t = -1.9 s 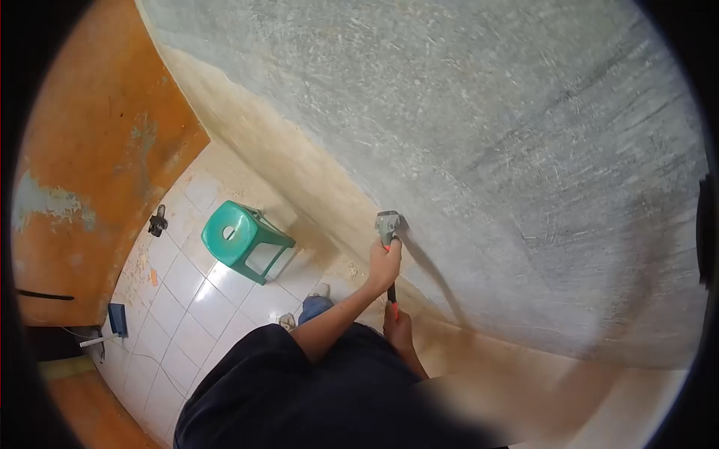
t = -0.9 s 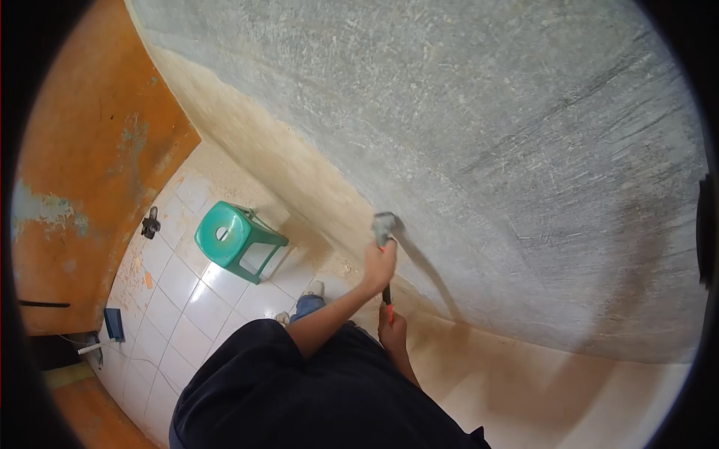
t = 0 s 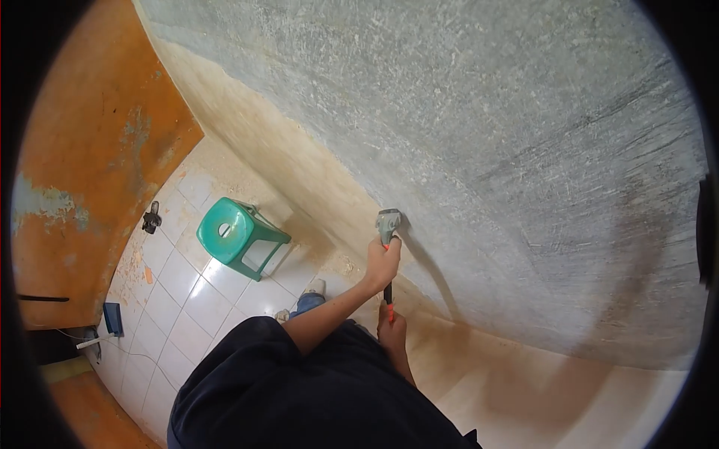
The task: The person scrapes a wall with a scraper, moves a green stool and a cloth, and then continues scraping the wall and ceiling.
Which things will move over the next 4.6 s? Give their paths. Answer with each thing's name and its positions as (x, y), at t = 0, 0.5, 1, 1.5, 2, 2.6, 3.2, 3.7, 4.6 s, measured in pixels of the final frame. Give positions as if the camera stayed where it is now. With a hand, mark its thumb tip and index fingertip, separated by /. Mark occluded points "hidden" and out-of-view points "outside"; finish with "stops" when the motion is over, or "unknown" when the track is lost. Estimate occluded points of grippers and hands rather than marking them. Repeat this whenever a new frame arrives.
long-handled wall scraper: (388, 262) (389, 263) (383, 256) (378, 254) (377, 251) (374, 248) (375, 246) (372, 241) (363, 237)
left hand: (396, 238)/(395, 248) (395, 240)/(394, 249) (391, 233)/(389, 242) (389, 232)/(388, 240) (389, 228)/(385, 238) (384, 225)/(379, 236) (382, 223)/(378, 232) (380, 219)/(378, 228) (372, 213)/(365, 224)
right hand: (384, 304)/(380, 324) (380, 306)/(377, 325) (375, 299)/(373, 319) (374, 302)/(371, 318) (374, 299)/(373, 321) (365, 294)/(365, 316) (374, 295)/(374, 316) (371, 293)/(371, 312) (359, 291)/(360, 314)

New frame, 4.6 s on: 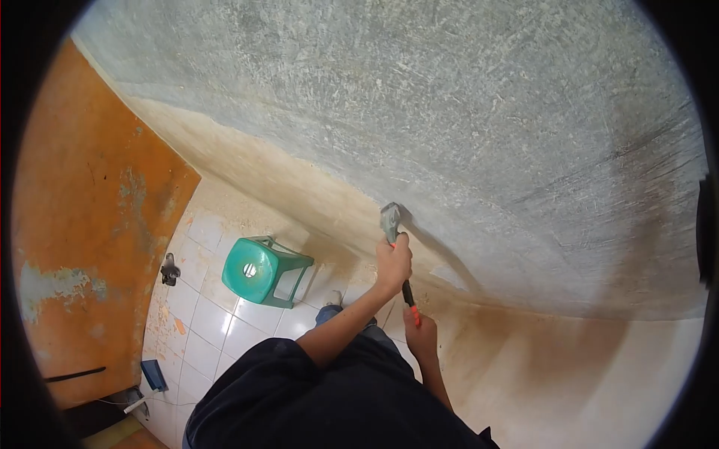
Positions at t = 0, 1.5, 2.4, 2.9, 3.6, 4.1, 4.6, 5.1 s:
long-handled wall scraper: (400, 259) (388, 255) (389, 253) (383, 251) (380, 245) (366, 234) (382, 247) (379, 249)
left hand: (404, 235)/(401, 249) (392, 227)/(387, 246) (394, 228)/(388, 245) (391, 228)/(387, 241) (385, 216)/(380, 236) (369, 209)/(368, 226) (398, 221)/(379, 233) (394, 226)/(379, 236)
right hand: (407, 309)/(411, 329) (390, 307)/(391, 328) (393, 305)/(394, 324) (389, 304)/(391, 321) (391, 302)/(393, 317) (386, 295)/(385, 309) (382, 294)/(376, 311) (382, 299)/(377, 317)

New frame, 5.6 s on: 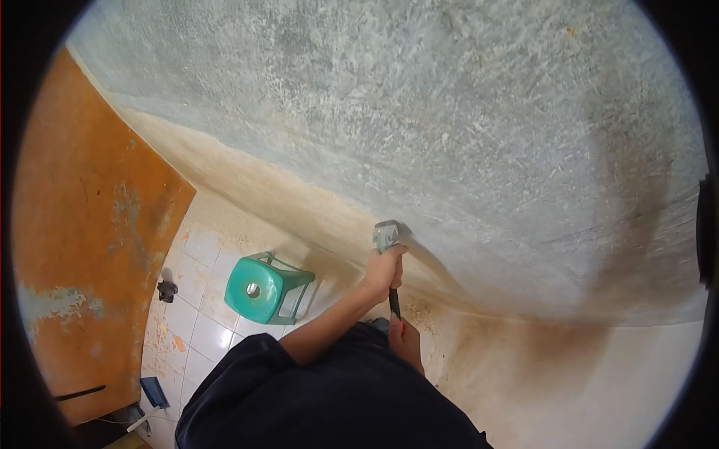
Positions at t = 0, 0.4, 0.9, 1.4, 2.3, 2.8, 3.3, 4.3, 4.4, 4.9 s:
left hand: (406, 247)/(392, 258) (410, 248)/(395, 259) (407, 243)/(386, 255) (412, 246)/(393, 260) (413, 247)/(394, 259) (400, 240)/(381, 254) stops

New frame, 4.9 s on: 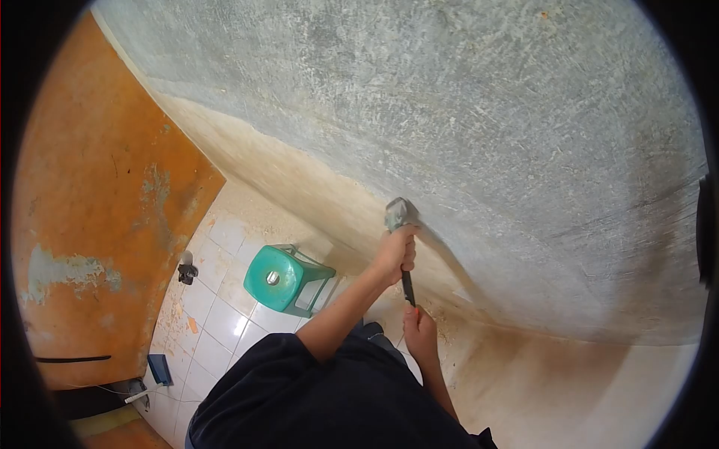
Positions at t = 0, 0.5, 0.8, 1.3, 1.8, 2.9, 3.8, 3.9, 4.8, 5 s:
long-handled wall scraper: (404, 253) (399, 256) (396, 257) (399, 258) (406, 257) (401, 254) (401, 255) (400, 253) (484, 324) (478, 321)
left hand: (418, 228)/(397, 240) (416, 232)/(394, 242) (414, 234)/(397, 243) (415, 235)/(403, 243) (419, 229)/(403, 240) (414, 227)/(395, 238) (414, 227)/(392, 236) (414, 226)/(393, 236) (499, 307)/(492, 316) (489, 303)/(485, 313)
right hand: (410, 308)/(408, 324) (398, 310)/(396, 326) (392, 308)/(386, 324) (394, 299)/(394, 316) (403, 304)/(406, 316) (396, 301)/(398, 318) (395, 302)/(401, 318) (397, 301)/(402, 317) (478, 353)/(476, 363) (474, 348)/(470, 357)

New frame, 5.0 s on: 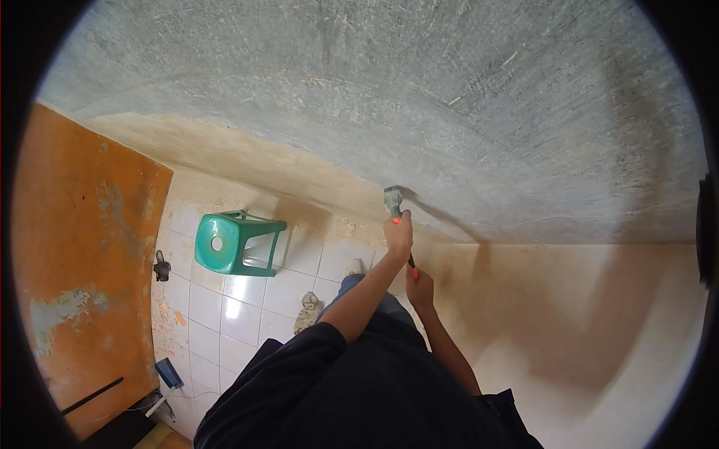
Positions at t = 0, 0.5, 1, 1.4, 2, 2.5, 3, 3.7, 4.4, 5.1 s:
long-handled wall scraper: (402, 232) (393, 229) (395, 229) (394, 229) (397, 225) (383, 217) (388, 223) (364, 212) (372, 218) (371, 218)
left hand: (408, 209)/(405, 221) (396, 207)/(396, 221) (393, 212)/(395, 215) (391, 211)/(394, 217) (390, 209)/(394, 213) (379, 202)/(385, 206) (383, 205)/(387, 209) (360, 193)/(364, 195) (369, 198)/(371, 205) (367, 199)/(371, 204)
right hand: (406, 265)/(410, 278) (400, 264)/(404, 280) (398, 269)/(399, 276) (401, 272)/(399, 278) (405, 269)/(407, 274) (398, 259)/(402, 263) (395, 267)/(395, 273) (373, 259)/(376, 266) (378, 267)/(378, 268) (374, 267)/(375, 271)

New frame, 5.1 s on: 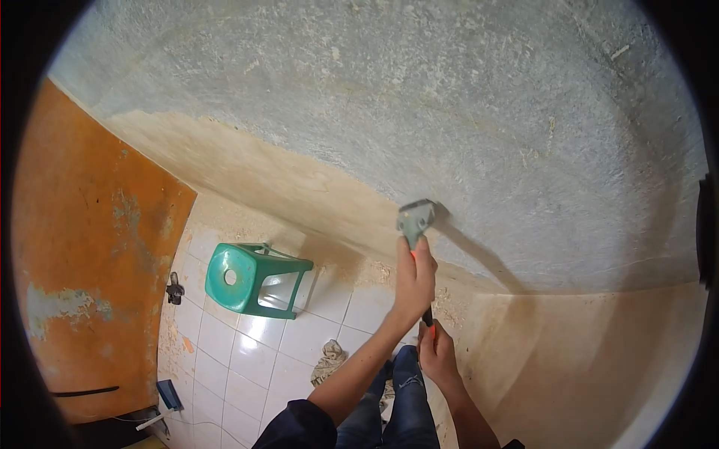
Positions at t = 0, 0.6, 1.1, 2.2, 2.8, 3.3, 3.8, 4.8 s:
long-handled wall scraper: (422, 267) (416, 262) (416, 265) (409, 256) (388, 246) (387, 250) (387, 254) (371, 243)
left hand: (421, 240)/(425, 248) (407, 231)/(410, 238) (411, 237)/(414, 243) (404, 226)/(409, 229) (385, 219)/(389, 228) (379, 216)/(383, 223) (388, 225)/(390, 229) (367, 215)/(370, 222)
right hand: (421, 330)/(421, 335) (420, 326)/(421, 331) (417, 327)/(418, 331) (420, 315)/(421, 321) (395, 316)/(397, 324) (389, 319)/(390, 331) (385, 318)/(385, 330) (375, 315)/(375, 323)

